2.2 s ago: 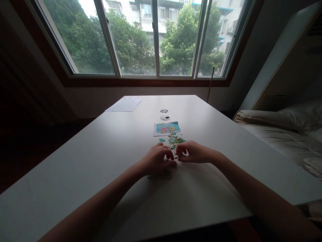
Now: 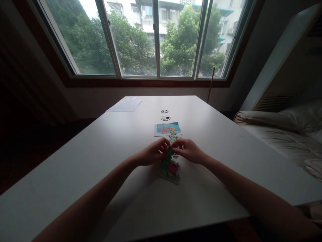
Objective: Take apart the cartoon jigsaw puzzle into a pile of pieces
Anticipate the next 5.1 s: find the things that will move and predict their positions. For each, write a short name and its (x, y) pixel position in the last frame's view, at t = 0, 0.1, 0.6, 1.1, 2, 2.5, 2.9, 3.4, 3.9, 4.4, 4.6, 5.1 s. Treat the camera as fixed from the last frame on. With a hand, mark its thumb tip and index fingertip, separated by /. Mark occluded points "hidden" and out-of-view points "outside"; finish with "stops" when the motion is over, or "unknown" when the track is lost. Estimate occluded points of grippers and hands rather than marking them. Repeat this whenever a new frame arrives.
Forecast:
colorful cartoon jigsaw puzzle pieces: (170, 165) (169, 164) (163, 162) (162, 162) (162, 162) (162, 164) (162, 164) (160, 167) (160, 167) (160, 167) (160, 167) (163, 166)
left hand: (170, 156)/(169, 150) (170, 155)/(169, 149) (171, 152)/(170, 149) (170, 150)/(169, 149) (170, 148)/(170, 149) (158, 145)/(158, 146) (166, 162)/(162, 155) (166, 162)/(164, 156) (169, 147)/(168, 150) (169, 150)/(167, 152) (163, 148)/(159, 151) (159, 165)/(158, 155)
right hand: (172, 150)/(171, 149) (172, 149)/(171, 149) (175, 151)/(175, 151) (175, 147)/(174, 147) (173, 148)/(172, 147) (175, 150)/(172, 149) (172, 161)/(171, 154) (175, 158)/(174, 155) (173, 146)/(173, 146) (174, 146)/(173, 144) (177, 146)/(176, 143) (169, 164)/(168, 157)

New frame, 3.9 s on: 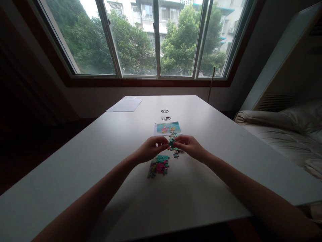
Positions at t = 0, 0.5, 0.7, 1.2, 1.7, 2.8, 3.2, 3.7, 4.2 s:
colorful cartoon jigsaw puzzle pieces: (159, 166) (159, 166) (159, 166) (163, 165) (166, 167) (165, 167) (166, 168) stops
left hand: (169, 146)/(168, 149) (169, 149)/(167, 151) (164, 147)/(159, 150) (159, 164)/(158, 154) (162, 168)/(163, 158) (161, 168)/(164, 159) (162, 160)/(161, 160) (164, 152)/(163, 151) (162, 165)/(162, 158)
right hand: (173, 145)/(173, 145) (174, 145)/(173, 143) (177, 144)/(176, 142) (169, 163)/(168, 156) (173, 155)/(173, 154) (173, 163)/(173, 159) (172, 155)/(173, 154) (174, 155)/(170, 155) (173, 171)/(171, 163)

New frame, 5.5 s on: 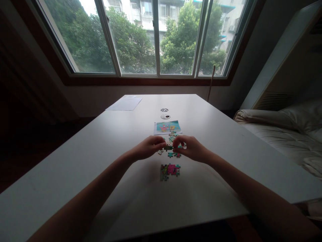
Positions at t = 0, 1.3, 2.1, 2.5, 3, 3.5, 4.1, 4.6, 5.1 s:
colorful cartoon jigsaw puzzle pieces: (170, 171) (170, 168) (172, 168) (172, 155) (172, 156) (172, 155) (172, 156) (172, 161) (172, 161)
left hand: (167, 145)/(164, 149) (162, 146)/(161, 148) (169, 165)/(168, 165) (170, 149)/(168, 150) (169, 147)/(168, 149) (170, 147)/(170, 148) (165, 146)/(164, 145) (168, 154)/(165, 155) (170, 168)/(169, 164)
right hand: (175, 151)/(175, 148) (177, 176)/(176, 164) (176, 165)/(174, 160) (174, 146)/(173, 145) (178, 140)/(178, 140) (174, 145)/(174, 145) (176, 146)/(177, 145) (177, 174)/(176, 169) (177, 167)/(178, 163)

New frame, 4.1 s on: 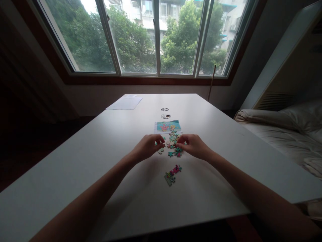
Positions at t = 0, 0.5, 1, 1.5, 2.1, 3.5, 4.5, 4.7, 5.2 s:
colorful cartoon jigsaw puzzle pieces: (173, 155) (173, 160) (173, 161) (172, 158) (171, 153) (174, 148) (174, 145) (173, 145) (153, 147)
left hand: (165, 146)/(165, 145) (169, 154)/(166, 154) (171, 168)/(170, 164) (172, 163)/(169, 162) (166, 177)/(168, 171) (167, 149)/(170, 149) (166, 139)/(166, 136) (168, 146)/(166, 133) (152, 157)/(150, 137)
right hand: (177, 145)/(178, 145) (178, 174)/(177, 168) (178, 166)/(179, 162) (176, 162)/(175, 158) (177, 149)/(177, 148) (180, 145)/(178, 144) (184, 153)/(177, 133) (185, 163)/(176, 132) (156, 162)/(151, 135)

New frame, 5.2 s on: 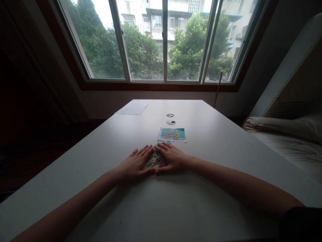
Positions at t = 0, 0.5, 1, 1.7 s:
colorful cartoon jigsaw puzzle pieces: (156, 159) (132, 156) (128, 153) (123, 156)
left hand: (154, 170)/(154, 148) (128, 161)/(126, 148) (127, 160)/(123, 147) (122, 163)/(118, 147)
right hand: (158, 176)/(155, 147) (134, 170)/(131, 150) (127, 154)/(127, 142) (164, 145)/(162, 139)

